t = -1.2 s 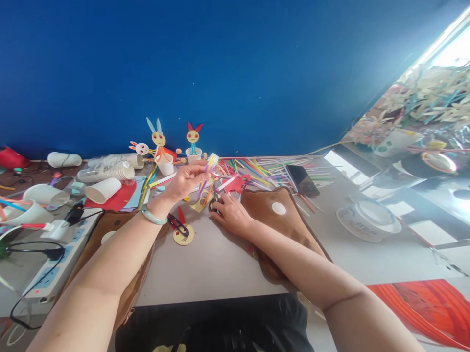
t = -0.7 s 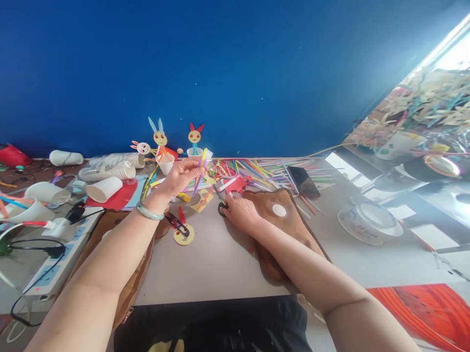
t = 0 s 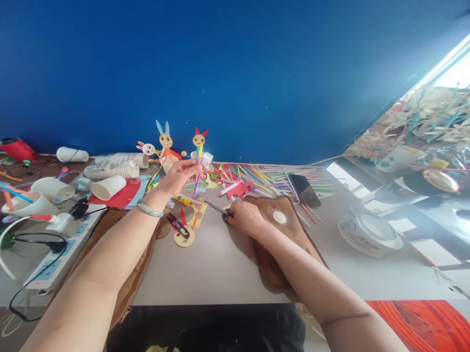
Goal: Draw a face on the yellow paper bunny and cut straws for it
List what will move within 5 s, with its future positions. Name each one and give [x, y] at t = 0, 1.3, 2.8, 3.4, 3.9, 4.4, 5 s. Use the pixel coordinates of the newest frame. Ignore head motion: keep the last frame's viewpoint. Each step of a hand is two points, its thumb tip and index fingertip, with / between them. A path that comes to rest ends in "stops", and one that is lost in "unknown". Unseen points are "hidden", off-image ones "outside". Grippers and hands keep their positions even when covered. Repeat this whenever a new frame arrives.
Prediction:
black-handled scissors: [222, 211] [243, 179] [241, 207] [233, 207] [229, 203] stops
purple and yellow straw piece: [198, 170] [199, 177] [200, 184] [204, 185] [207, 185] [208, 185] [205, 178]
left hand: [203, 167]/[206, 166] [201, 175]/[202, 177] [203, 182]/[203, 190] [208, 187]/[209, 195] [211, 187]/[211, 194] [210, 187]/[212, 194] [207, 180]/[211, 186]
right hand: [231, 217]/[233, 215] [244, 183]/[235, 190] [240, 217]/[245, 223] [236, 217]/[233, 229] [228, 206]/[228, 224] [226, 205]/[232, 224] [230, 207]/[234, 224]

